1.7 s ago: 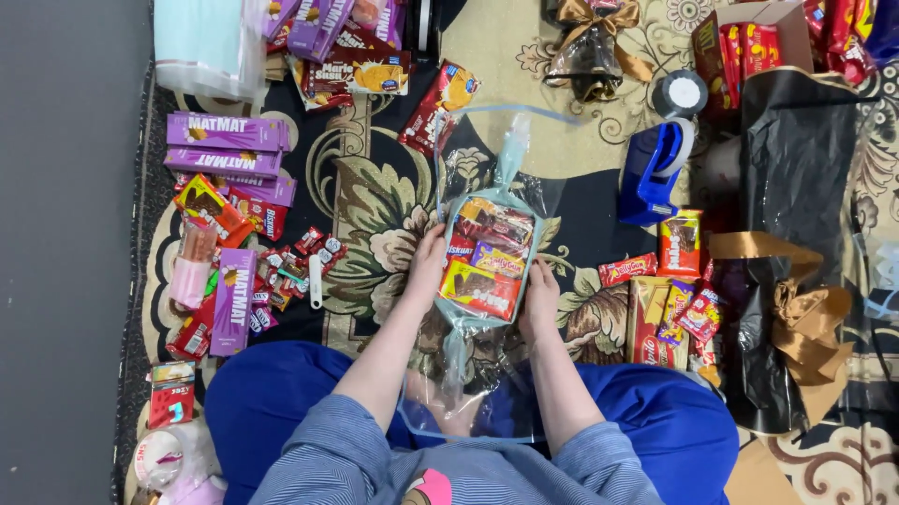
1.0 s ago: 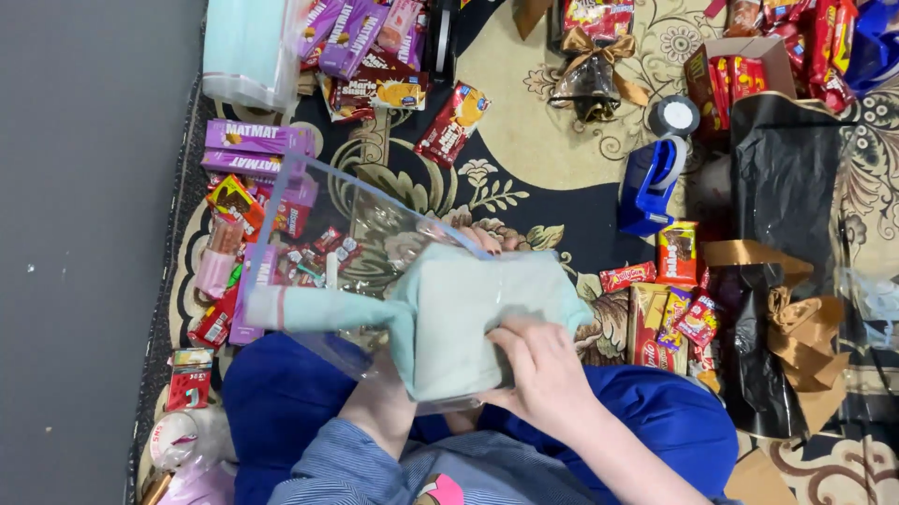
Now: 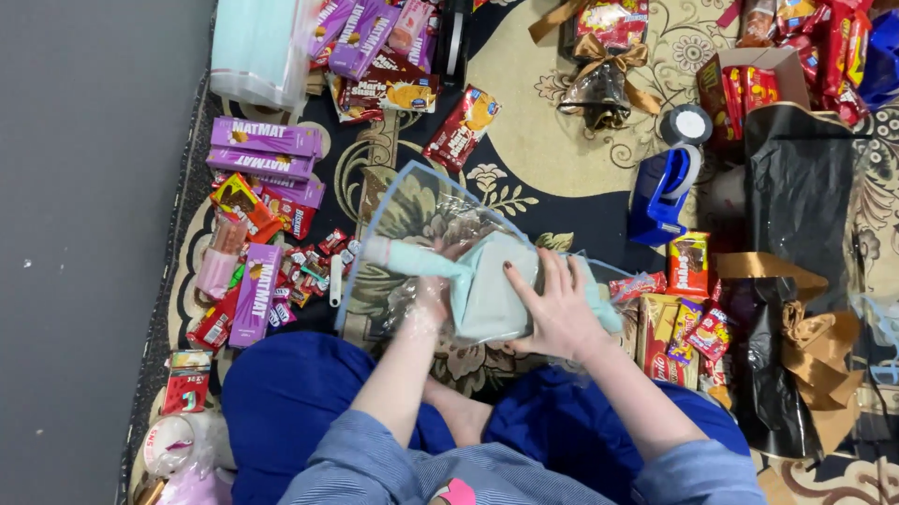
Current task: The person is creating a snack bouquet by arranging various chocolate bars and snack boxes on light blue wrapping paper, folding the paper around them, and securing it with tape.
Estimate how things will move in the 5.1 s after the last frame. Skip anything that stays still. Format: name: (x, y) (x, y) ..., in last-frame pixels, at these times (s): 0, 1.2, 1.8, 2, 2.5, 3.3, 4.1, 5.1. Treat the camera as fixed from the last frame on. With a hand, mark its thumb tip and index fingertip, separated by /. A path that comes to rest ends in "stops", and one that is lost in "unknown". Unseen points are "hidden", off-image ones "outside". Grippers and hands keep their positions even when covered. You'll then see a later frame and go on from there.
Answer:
left hand: (433, 239)/(473, 239) (479, 326)/(499, 247) (480, 317)/(502, 247) (474, 309)/(493, 239) (471, 307)/(486, 239) (473, 310)/(483, 241) (478, 309)/(486, 245) (481, 328)/(492, 267)
right hand: (511, 341)/(505, 263) (493, 340)/(495, 270) (589, 257)/(591, 259) (640, 295)/(644, 285) (625, 290)/(618, 296) (668, 286)/(686, 271) (651, 316)/(642, 305) (492, 323)/(498, 242)

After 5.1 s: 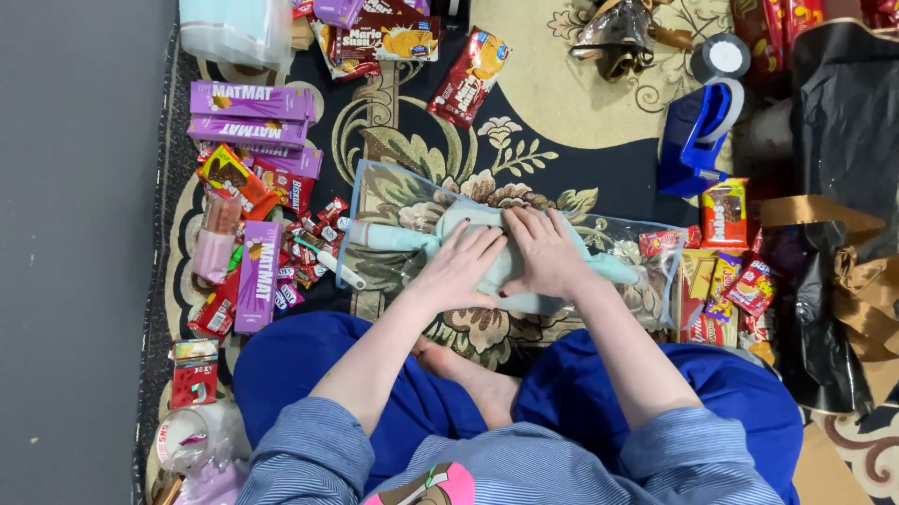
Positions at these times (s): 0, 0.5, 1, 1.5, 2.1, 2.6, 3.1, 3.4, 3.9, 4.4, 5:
left hand: (493, 303)/(503, 238) (495, 304)/(514, 232) (494, 310)/(516, 233) (494, 306)/(508, 232) (496, 308)/(504, 230) (495, 305)/(502, 228) (490, 297)/(492, 221) (488, 296)/(495, 219) (480, 297)/(495, 219) (484, 295)/(496, 222) (431, 302)/(430, 265)
right hand: (505, 297)/(509, 210) (532, 218)/(525, 200) (523, 223)/(520, 212) (528, 236)/(514, 220) (626, 254)/(610, 237) (636, 239)/(622, 218) (656, 263)/(660, 252) (530, 256)/(561, 218) (565, 256)/(573, 244) (501, 304)/(515, 213) (497, 288)/(514, 207)

